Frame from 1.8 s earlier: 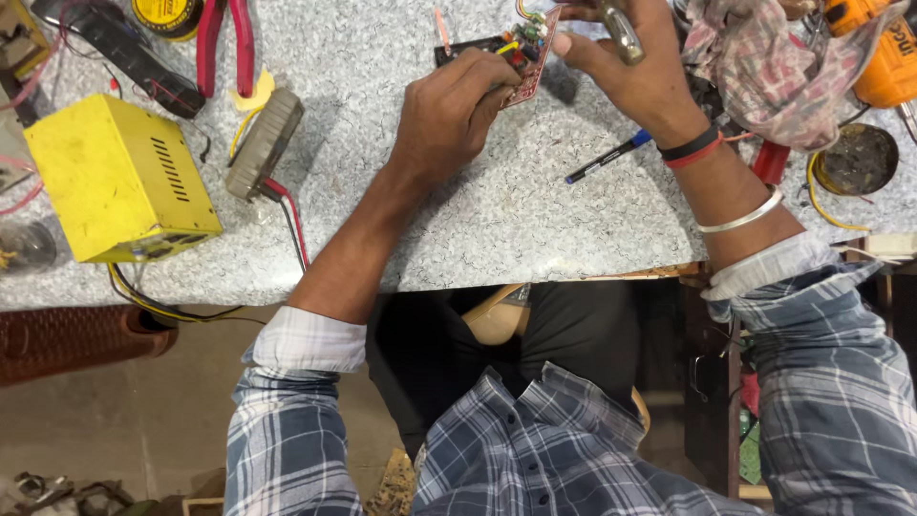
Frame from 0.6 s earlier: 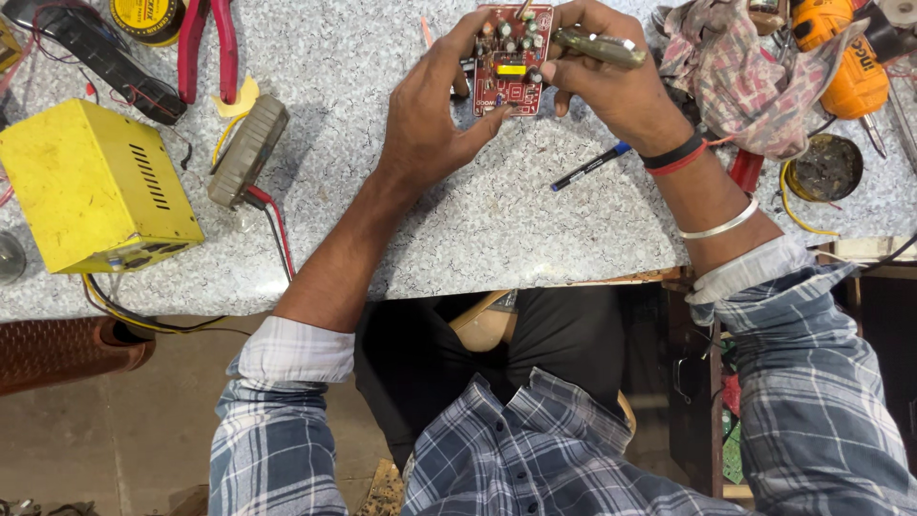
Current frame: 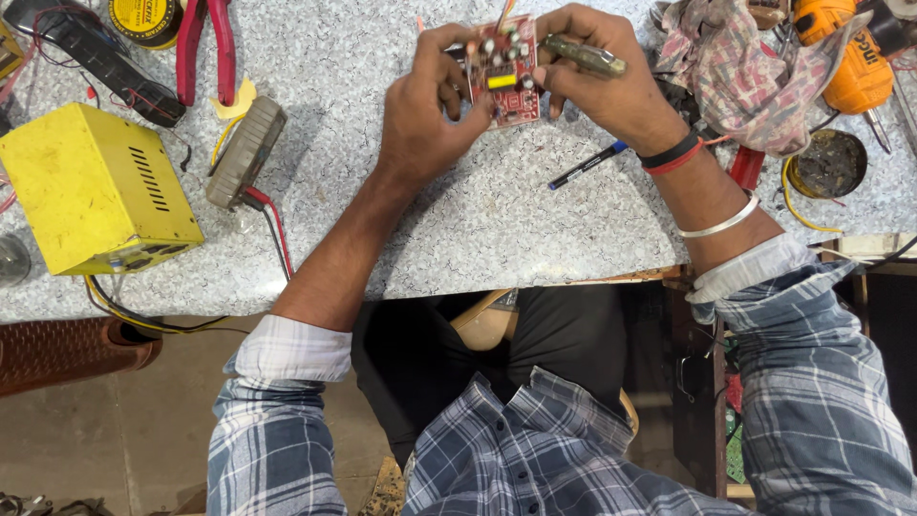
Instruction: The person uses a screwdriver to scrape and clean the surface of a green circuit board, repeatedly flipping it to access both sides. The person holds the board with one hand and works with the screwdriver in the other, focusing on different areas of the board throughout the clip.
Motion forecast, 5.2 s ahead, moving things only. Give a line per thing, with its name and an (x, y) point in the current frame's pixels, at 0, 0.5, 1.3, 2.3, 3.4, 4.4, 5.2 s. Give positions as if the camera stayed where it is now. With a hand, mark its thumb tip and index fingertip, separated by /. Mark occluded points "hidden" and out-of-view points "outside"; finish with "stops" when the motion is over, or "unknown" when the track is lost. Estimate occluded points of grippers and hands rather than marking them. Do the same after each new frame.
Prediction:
green and red circuit board: (506, 75) (502, 80) (500, 89) (503, 79) (495, 84) (487, 70) (496, 85)
clear-handled screwdriver: (577, 53) (573, 61) (565, 75) (559, 69) (544, 97) (586, 64) (572, 76)
left hand: (487, 95)/(468, 37) (474, 77)/(460, 51) (471, 85)/(454, 61) (516, 140)/(492, 79) (501, 117)/(492, 97) (478, 87)/(480, 76) (468, 76)/(490, 82)
right hand: (536, 71)/(532, 41) (538, 74)/(528, 45) (531, 89)/(522, 53) (520, 89)/(514, 49) (504, 121)/(504, 67) (572, 57)/(519, 42) (539, 89)/(530, 70)

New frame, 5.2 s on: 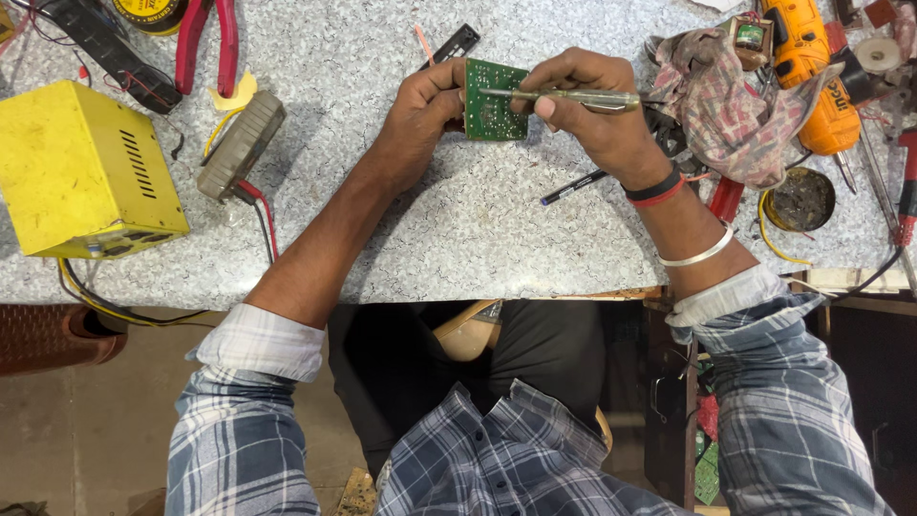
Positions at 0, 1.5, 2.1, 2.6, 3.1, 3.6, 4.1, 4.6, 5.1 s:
green and red circuit board: (496, 100) (509, 114) (470, 65) (460, 75) (459, 77) (457, 73) (458, 73) (459, 73) (467, 92)
clear-handled screwdriver: (570, 97) (586, 75) (598, 70) (572, 97) (573, 93) (571, 92) (566, 98) (566, 100) (596, 73)
left hand: (470, 89)/(490, 96) (510, 130)/(507, 88) (478, 110)/(465, 46) (480, 111)/(486, 80) (481, 112)/(491, 89) (480, 110)/(488, 83) (480, 112)/(488, 85) (481, 113)/(488, 87) (486, 117)/(488, 88)
right hand: (538, 107)/(530, 88) (537, 76)/(544, 42) (572, 59)/(539, 53) (532, 99)/(522, 87) (535, 96)/(521, 89) (535, 94)/(520, 88) (530, 102)/(516, 96) (527, 106)/(517, 99) (569, 68)/(548, 50)

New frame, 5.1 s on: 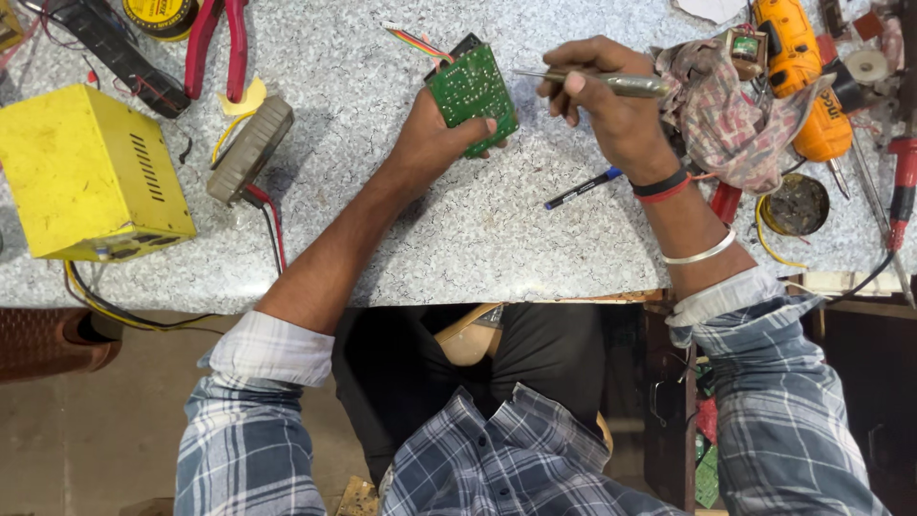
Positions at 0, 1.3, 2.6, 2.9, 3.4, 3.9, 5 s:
green and red circuit board: (473, 99) (474, 125) (486, 101) (446, 124) (500, 130) (496, 86) (484, 90)
clear-handled screwdriver: (599, 82) (584, 97) (582, 89) (718, 51) (568, 106) (565, 115) (647, 77)
left hand: (491, 124)/(492, 95) (502, 117)/(496, 112) (502, 106)/(478, 25) (486, 122)/(488, 37) (507, 133)/(508, 63) (512, 126)/(504, 114) (479, 89)/(461, 57)
right hand: (574, 76)/(552, 59) (547, 104)/(532, 93) (547, 103)/(540, 88) outside (533, 107)/(516, 70) (513, 124)/(533, 127) (635, 37)/(583, 70)

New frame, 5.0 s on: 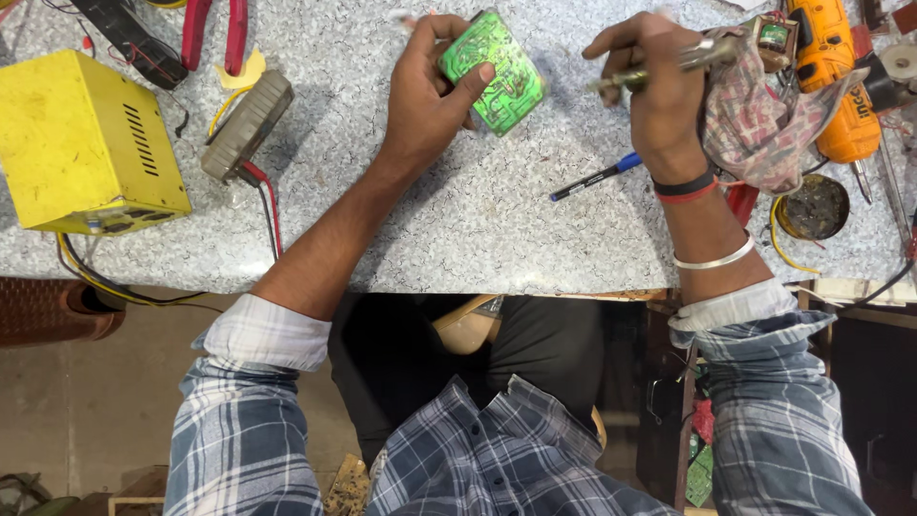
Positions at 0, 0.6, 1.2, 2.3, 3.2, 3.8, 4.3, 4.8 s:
green and red circuit board: (493, 72) (485, 66) (480, 76) (468, 80) (474, 84) (504, 84) (563, 46) (534, 53)
clear-handled screwdriver: (666, 64) (584, 91) (569, 76) (562, 83) (557, 106) (578, 72) stops
black slotted panel with ribbon cable: (475, 28) (475, 28) (475, 28) (475, 28) (475, 28) (475, 28) (468, 39) (459, 46)
left hand: (488, 71)/(470, 35) (473, 64)/(458, 19) (494, 78)/(461, 42) (487, 68)/(458, 27) (493, 75)/(471, 48) (505, 94)/(503, 43) (479, 120)/(499, 129) (455, 56)/(447, 25)
right hand: (656, 21)/(599, 55) (546, 92)/(550, 84) (560, 81)/(558, 63) (542, 85)/(534, 68) (529, 108)/(528, 103) (552, 81)/(549, 72) (609, 22)/(600, 48) (584, 43)/(585, 57)

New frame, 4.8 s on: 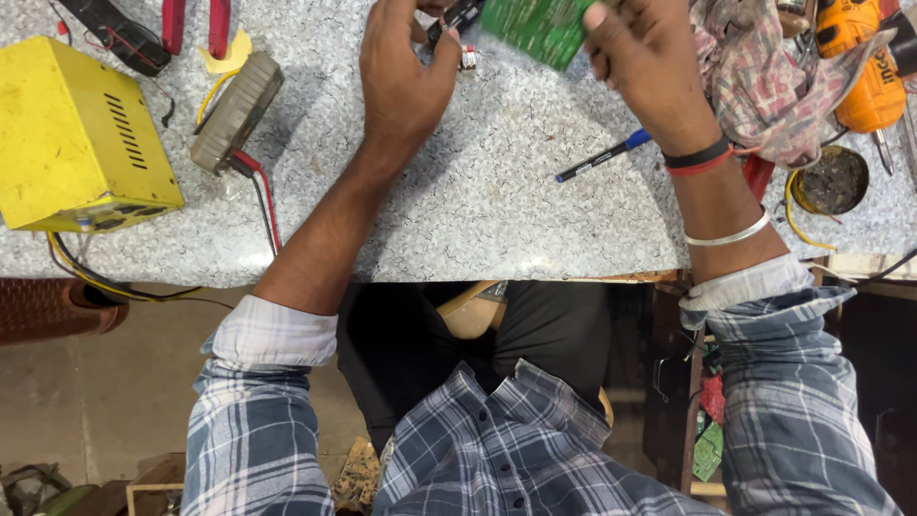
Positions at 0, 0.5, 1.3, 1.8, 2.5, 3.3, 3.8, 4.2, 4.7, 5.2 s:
green and red circuit board: (536, 24) (515, 77) (497, 81) (500, 85) (500, 85) (500, 86) (506, 93) (508, 97) (514, 89) (517, 89)
clear-handled screwdriver: (577, 43) (573, 42) (570, 76) (570, 78) (563, 85) (560, 88) (568, 77) (572, 68) (578, 59) (578, 59)
black slotted panel with ribbon cable: (456, 19) (449, 5) (353, 75) stops
left hand: (452, 30)/outside (521, 128)/(519, 14) (515, 128)/(500, 41) (519, 128)/(500, 44) (517, 127)/(499, 45) (517, 131)/(504, 48) (514, 140)/(515, 54) (514, 143)/(517, 59) (523, 137)/(520, 40) (521, 136)/(518, 43)
right hand: (590, 11)/(591, 26) (559, 57)/(544, 58) (548, 79)/(557, 68) (549, 88)/(556, 72) (543, 91)/(552, 81) (537, 93)/(544, 82) (544, 80)/(556, 71) (547, 71)/(558, 63) (539, 83)/(552, 49) (539, 81)/(552, 51)

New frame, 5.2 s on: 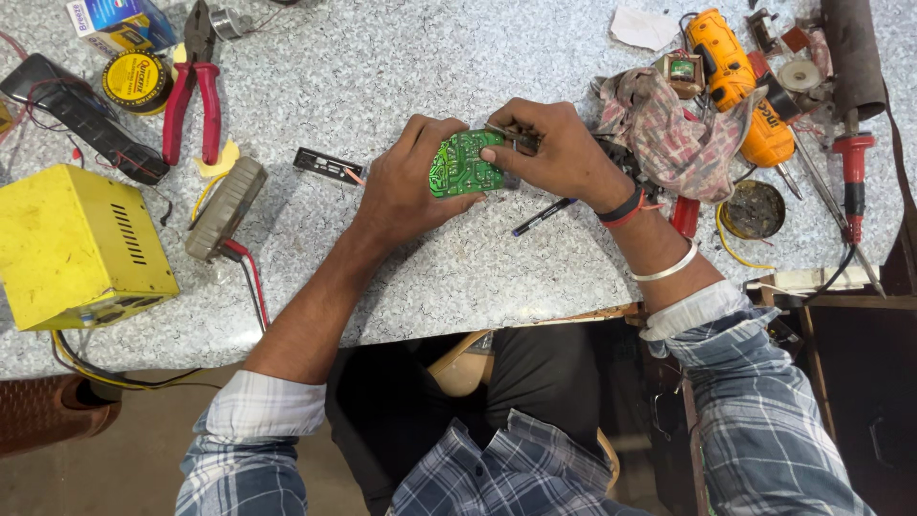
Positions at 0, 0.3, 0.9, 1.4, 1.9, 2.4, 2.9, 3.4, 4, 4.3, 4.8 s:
green and red circuit board: (467, 163) (466, 170) (460, 181) (460, 181) (460, 182) (460, 183) (461, 184) (460, 185) (460, 185) (460, 186) (459, 202)
clear-handled screwdriver: (514, 135) (508, 142) (500, 151) (499, 153) (497, 155) (497, 155) (498, 156) (498, 157) (498, 157) (497, 157) (496, 166)
left hand: (477, 201)/(461, 129) (481, 203)/(469, 137) (475, 179)/(461, 154) (475, 180)/(458, 157) (475, 181)/(455, 158) (476, 181)/(456, 158) (476, 183)/(455, 159) (474, 184)/(455, 159) (474, 184)/(455, 162) (473, 181)/(454, 162) (467, 177)/(455, 180)
right hand: (485, 155)/(492, 130) (487, 165)/(494, 145) (483, 178)/(488, 158) (483, 179)/(486, 157) (481, 180)/(486, 160) (482, 178)/(485, 159) (483, 179)/(486, 158) (480, 181)/(487, 160) (482, 181)/(488, 160) (481, 181)/(486, 161) (477, 198)/(481, 173)

